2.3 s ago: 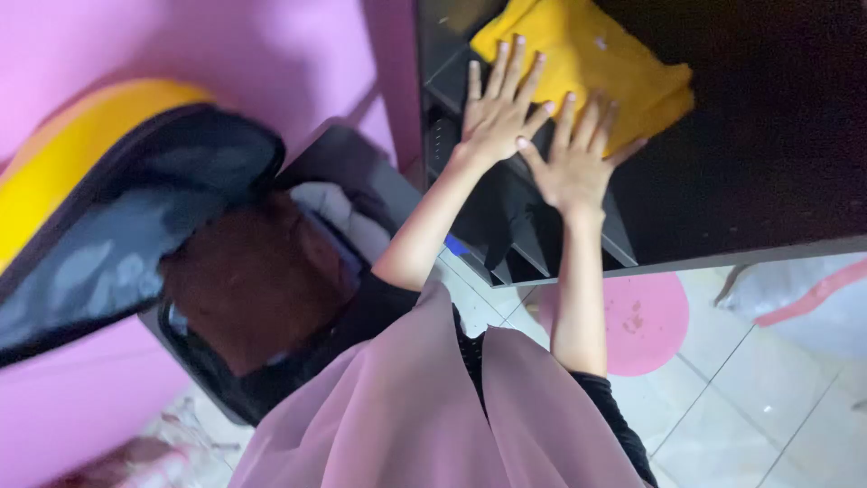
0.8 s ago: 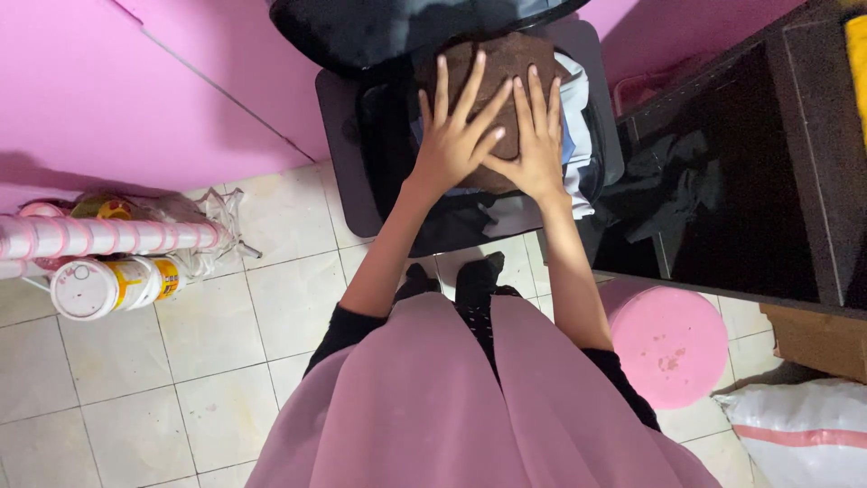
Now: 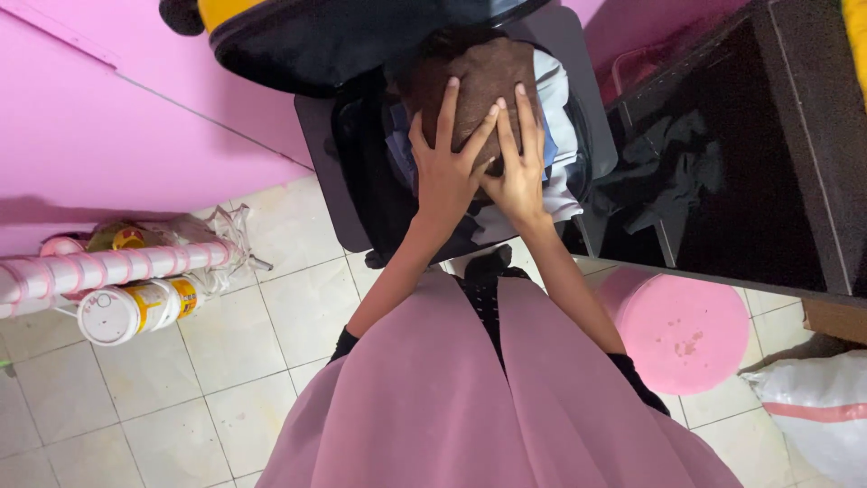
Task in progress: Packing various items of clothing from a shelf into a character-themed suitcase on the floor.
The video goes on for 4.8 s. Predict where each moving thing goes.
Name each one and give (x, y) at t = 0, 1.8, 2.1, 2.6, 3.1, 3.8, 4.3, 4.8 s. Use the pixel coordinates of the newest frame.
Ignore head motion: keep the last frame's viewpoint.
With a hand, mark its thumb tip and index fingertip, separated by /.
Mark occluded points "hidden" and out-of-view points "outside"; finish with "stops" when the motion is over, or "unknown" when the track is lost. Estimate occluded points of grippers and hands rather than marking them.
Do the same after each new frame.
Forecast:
brown folded towel: (477, 98) (855, 98) outside outside stops
right hand: (478, 164)/(500, 104) outside outside (830, 95)/outside (853, 92)/outside (821, 127)/outside (829, 124)/outside (659, 136)/(742, 90)

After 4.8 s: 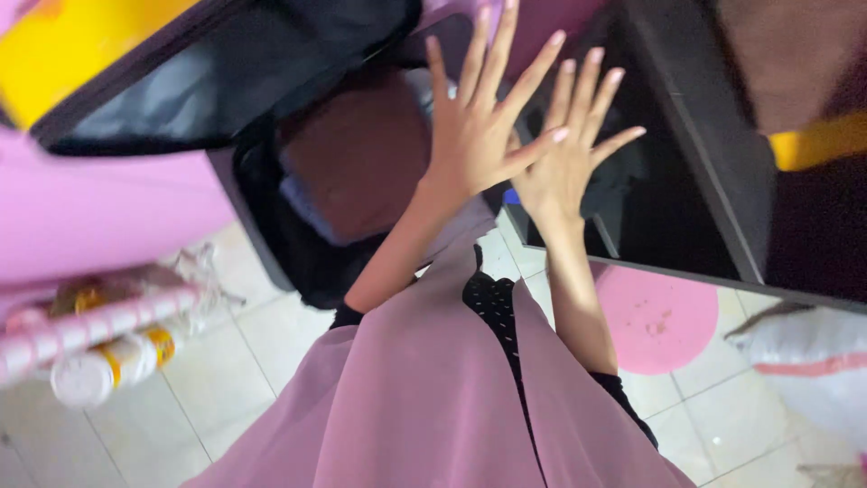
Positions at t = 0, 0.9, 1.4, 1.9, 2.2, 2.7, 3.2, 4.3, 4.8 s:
dusty pink folded garment: (363, 156) (365, 138) (367, 123) (361, 115) (389, 112) (623, 132) (839, 231) (732, 192) (748, 191)
left hand: (565, 132)/(556, 41) (376, 201)/(340, 147) (372, 194)/(360, 157) (350, 177)/(344, 151) (364, 171)/(368, 128) (599, 168)/(622, 144) outside (859, 91)/outside (689, 63)/outside
right hand: (509, 124)/(576, 63) (372, 180)/(367, 139) (382, 193)/(370, 148) (393, 180)/(372, 148) (401, 164)/(391, 134) (607, 194)/(632, 155) outside (802, 140)/(857, 126) (810, 134)/(861, 111)

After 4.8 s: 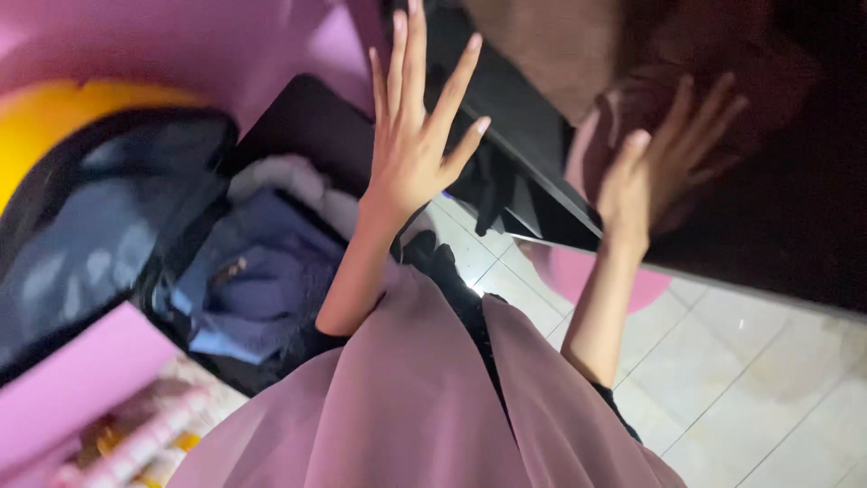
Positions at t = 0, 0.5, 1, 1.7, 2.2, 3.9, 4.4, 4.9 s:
dusty pink folded garment: (657, 142) (628, 154) stops
blue printed shirt: (255, 282) (255, 282) (269, 251) (251, 247) (285, 267) (553, 160) stops
left hand: (486, 119)/(473, 46) (303, 228)/(252, 185) (256, 322)/(203, 278) (227, 304)/(215, 287) (253, 320)/(233, 311) unknown
right hand: (638, 124)/(687, 76) (570, 153)/(611, 111) (263, 300)/(246, 264) (243, 283)/(228, 268) (270, 306)/(259, 295) (535, 172)/(588, 146) (283, 266)/(297, 220) (244, 296)/(234, 255)

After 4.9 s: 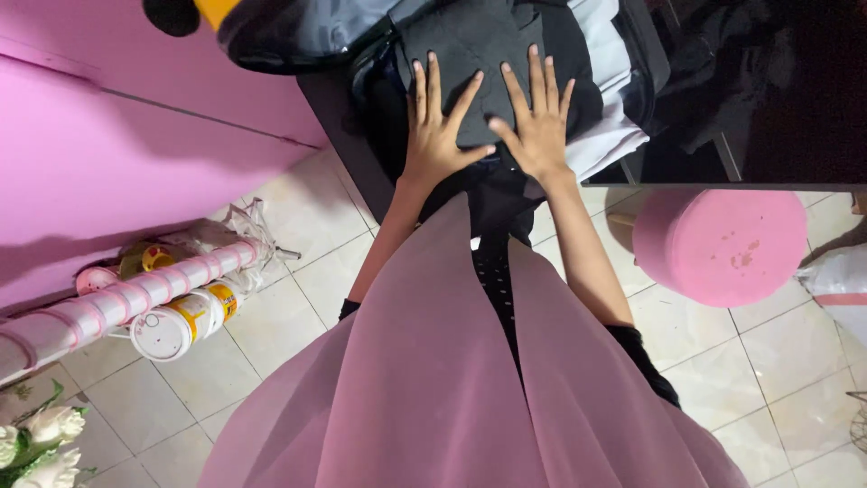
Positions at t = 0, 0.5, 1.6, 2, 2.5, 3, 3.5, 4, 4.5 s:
gray ribbed garment: (467, 68) (475, 59) (831, 154) outside outside outside outside hidden hidden
left hand: (497, 142)/(479, 74) (478, 136)/(481, 89) (736, 221)/(841, 195) outside outside outside outside (812, 204)/outside (658, 248)/(677, 173)
right hand: (492, 116)/(506, 66) (500, 130)/(501, 92) (749, 229)/(839, 207) outside outside outside outside (848, 199)/outside (669, 258)/(735, 222)

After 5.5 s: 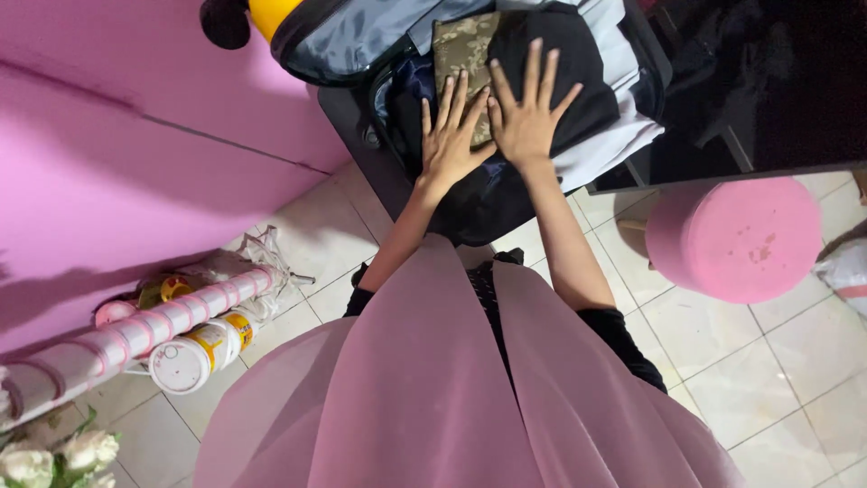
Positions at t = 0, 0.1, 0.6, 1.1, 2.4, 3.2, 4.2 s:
black folded garment: (549, 75) (549, 75) (553, 61) (553, 67) (502, 74) (489, 53) (486, 39)
camouflage folded garment: (463, 65) (463, 65) (463, 65) (463, 65) hidden (532, 25) (525, 35)
left hand: (496, 149)/(485, 86) (495, 141)/(485, 81) (492, 132)/(486, 73) (495, 128)/(485, 74) (475, 38)/(478, 6) (481, 95)/(473, 50) (486, 95)/(486, 62)
right hand: (491, 92)/(501, 53) (489, 89)/(494, 53) (496, 79)/(499, 45) (507, 77)/(518, 37) (456, 108)/(473, 73) (500, 91)/(511, 60) (491, 94)/(498, 57)

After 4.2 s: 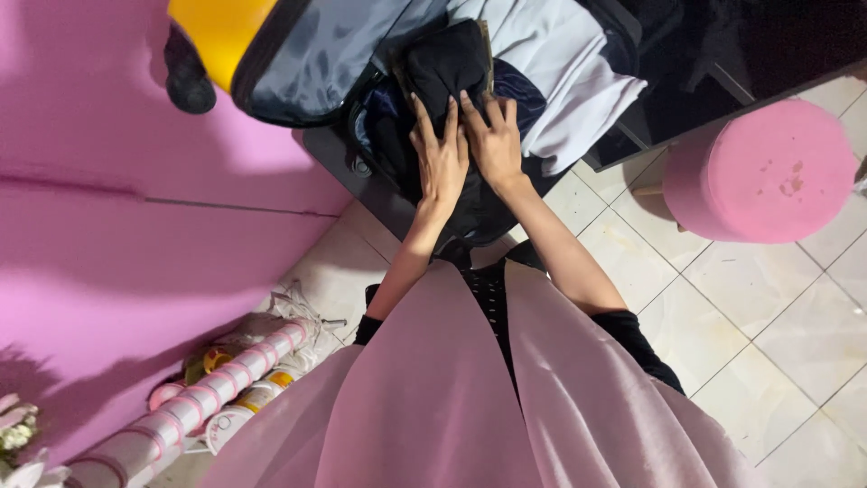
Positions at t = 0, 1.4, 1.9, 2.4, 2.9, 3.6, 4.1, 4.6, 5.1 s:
black folded garment: (447, 75) outside hidden hidden hidden hidden hidden hidden hidden
camouflage folded garment: (485, 61) outside outside outside hidden hidden hidden hidden hidden
black cap: (477, 217) (477, 217) (477, 217) (477, 217) (477, 217) (477, 217) (477, 217) (477, 217) (435, 128)
left hand: (461, 127)/(453, 96) outside outside outside (667, 27)/outside (485, 139)/(418, 79) (456, 150)/(415, 78) (449, 121)/(416, 57) (444, 121)/(441, 74)
right hand: (467, 124)/(464, 89) outside outside outside outside (490, 140)/(493, 82) (442, 130)/(458, 77) (461, 102)/(484, 64) (456, 133)/(453, 100)

